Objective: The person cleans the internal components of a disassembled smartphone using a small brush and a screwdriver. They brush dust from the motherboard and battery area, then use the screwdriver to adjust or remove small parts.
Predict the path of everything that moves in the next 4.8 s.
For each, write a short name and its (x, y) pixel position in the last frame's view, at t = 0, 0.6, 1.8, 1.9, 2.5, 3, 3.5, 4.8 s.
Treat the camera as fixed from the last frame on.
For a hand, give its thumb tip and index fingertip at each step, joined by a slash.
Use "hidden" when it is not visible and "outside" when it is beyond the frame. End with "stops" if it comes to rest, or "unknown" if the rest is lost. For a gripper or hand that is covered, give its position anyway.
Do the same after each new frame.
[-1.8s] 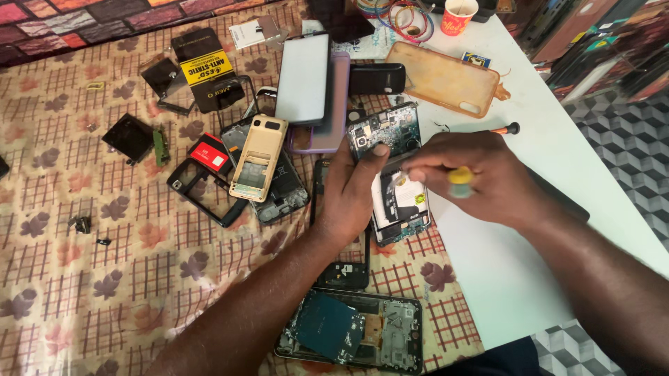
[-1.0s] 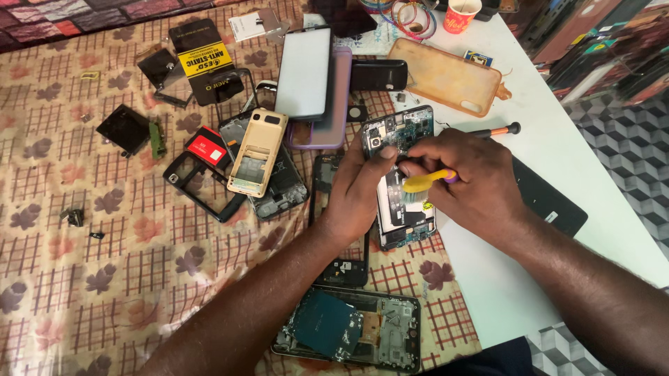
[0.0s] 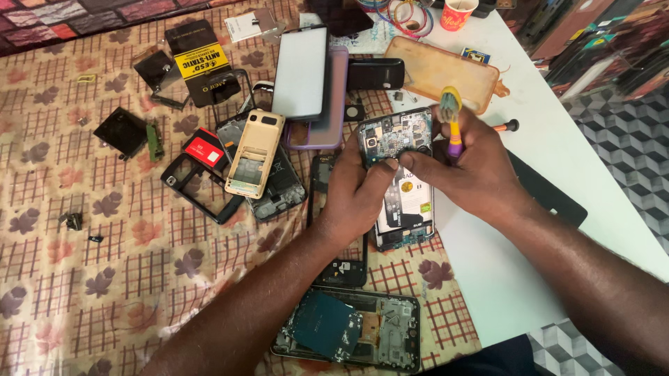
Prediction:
yellow and purple toothbrush: (455, 141) (459, 142) (438, 180) (438, 179) (433, 180) (432, 194) (491, 130) (451, 156)
left hand: (388, 165)/(390, 134) (394, 166)/(396, 137) (385, 154)/(392, 129) (387, 152)/(394, 129) (387, 152)/(396, 128) (383, 152)/(392, 128) (380, 152)/(387, 129) (374, 146)/(385, 130)
right hand: (408, 161)/(422, 126) (414, 164)/(427, 135) (415, 192)/(408, 153) (414, 192)/(410, 155) (415, 190)/(414, 163) (415, 205)/(411, 190) (474, 168)/(465, 140) (467, 167)/(459, 149)

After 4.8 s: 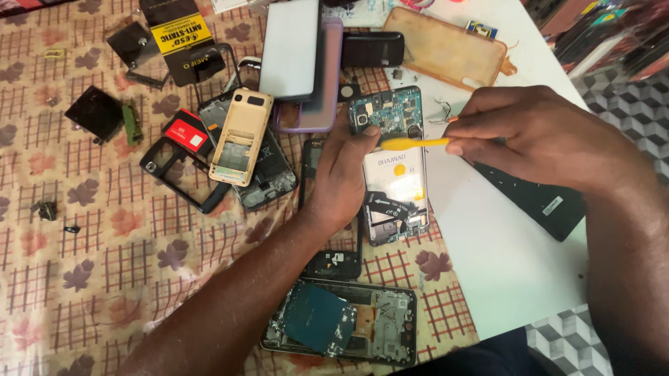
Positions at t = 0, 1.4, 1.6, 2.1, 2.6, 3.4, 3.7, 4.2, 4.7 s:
yellow and purple toothbrush: (450, 141) (445, 150) (463, 132) (470, 119) (475, 103) (460, 112) (492, 98) (463, 148) (482, 157)
black and orange screwdriver: (454, 119) (454, 119) (454, 119) (454, 119) (454, 119) (454, 119) (454, 119) (469, 115) (480, 111)
left hand: (368, 131)/(380, 113) (367, 132)/(380, 115) (368, 134)/(381, 117) (368, 135)/(381, 115) (382, 142)/(388, 111) stops
right hand: (466, 153)/(458, 134) (459, 159)/(453, 142) (463, 148)/(459, 132) (467, 131)/(468, 120) (478, 112)/(468, 101) (461, 120)/(462, 107) (492, 110)/(494, 101) (444, 167)/(451, 150) (501, 118)/(497, 106)

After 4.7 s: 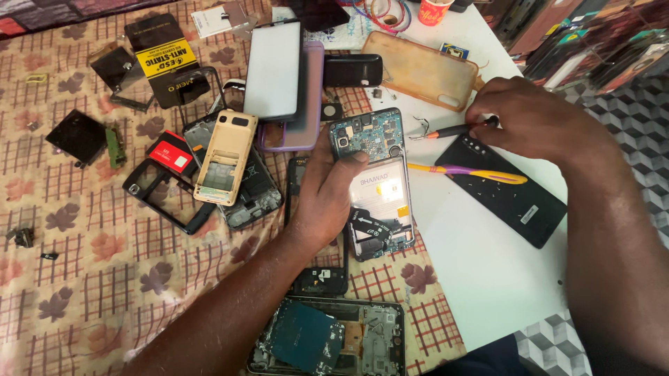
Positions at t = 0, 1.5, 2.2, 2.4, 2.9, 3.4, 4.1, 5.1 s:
right hand: (476, 135)/(473, 124) (477, 137)/(485, 116) (479, 129)/(475, 111) (470, 130)/(466, 116) stops

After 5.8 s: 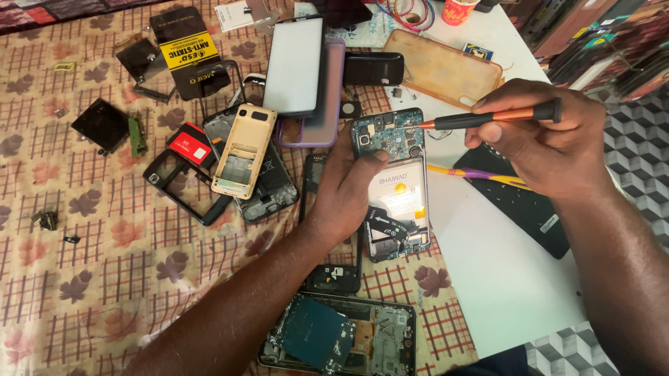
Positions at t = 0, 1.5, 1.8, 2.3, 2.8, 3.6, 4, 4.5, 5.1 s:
yellow and purple toothbrush: (477, 174) (477, 174) (477, 174) (477, 174) (477, 174) (480, 177) (480, 179) (468, 144) (468, 135)
black and orange screwdriver: (478, 119) (470, 123) (467, 123) (488, 87) (497, 74) (462, 94) stops
right hand: (483, 126)/(484, 113) (477, 130)/(473, 113) (475, 132)/(473, 115) (491, 96)/(493, 83) (498, 86)/(506, 71) (461, 170)/(464, 143) (452, 188)/(461, 171) (471, 154)/(468, 145) (471, 150)/(469, 134)

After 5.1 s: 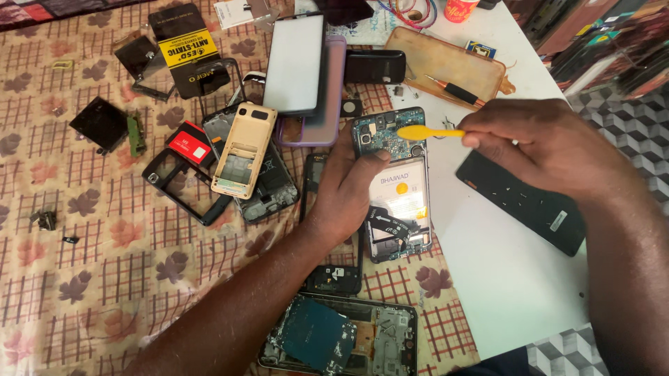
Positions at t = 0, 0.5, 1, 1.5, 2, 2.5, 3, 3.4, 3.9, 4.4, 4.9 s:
yellow and purple toothbrush: (466, 134) (473, 126) (468, 134) (462, 141) (469, 133) (473, 143) (472, 141) (475, 140) (461, 154) (463, 152) (486, 134)
left hand: (380, 157)/(387, 130) (380, 155)/(384, 127) (381, 156)/(385, 130) (379, 155)/(382, 127) (379, 156)/(383, 127) (380, 156)/(386, 130) (378, 155)/(384, 129) (379, 155)/(383, 125) (362, 138)/(375, 115) (366, 141)/(376, 115) (366, 138)/(382, 124)
right hand: (470, 148)/(467, 132) (469, 145)/(468, 132) (470, 141)/(472, 127) (471, 146)/(472, 135) (466, 146)/(469, 137) (474, 150)/(473, 138) (464, 152)/(465, 138) (477, 147)/(479, 134) (465, 161)/(466, 147) (459, 163)/(465, 150) (465, 143)/(471, 136)

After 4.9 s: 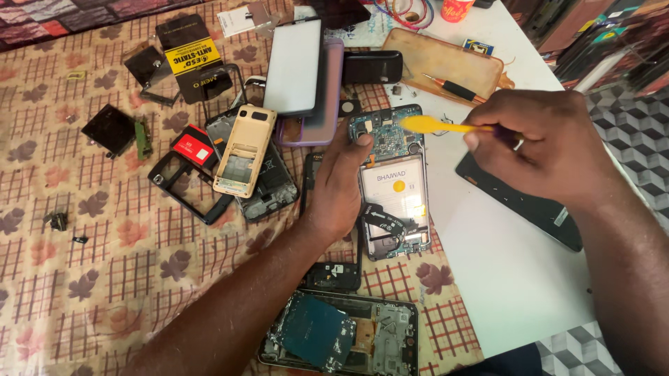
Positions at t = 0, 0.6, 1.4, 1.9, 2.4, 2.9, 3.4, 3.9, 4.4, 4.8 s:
opened smartphone with exposed motherboard: (392, 182) (390, 182) (394, 184) (396, 185) (398, 186) (397, 186) (400, 188) stops
yellow and purple toothbrush: (477, 129) (424, 203) (419, 203) (441, 184) (444, 178) (475, 136) (470, 139) (468, 143) (467, 143) (462, 145)
left hand: (361, 138)/(377, 124) (367, 141)/(369, 118) (367, 142)/(384, 127) (371, 140)/(385, 132) (382, 158)/(389, 130) (385, 163)/(389, 128) (389, 173)/(392, 132) (394, 174)/(393, 128) (396, 177)/(395, 128) (395, 176)/(399, 134)
right hand: (458, 140)/(465, 133) (391, 224)/(382, 194) (395, 212)/(388, 171) (415, 187)/(404, 164) (411, 182)/(406, 157) (414, 165)/(439, 101) (410, 169)/(425, 110) (411, 172)/(424, 119) (414, 174)/(429, 138) (411, 171)/(414, 122)

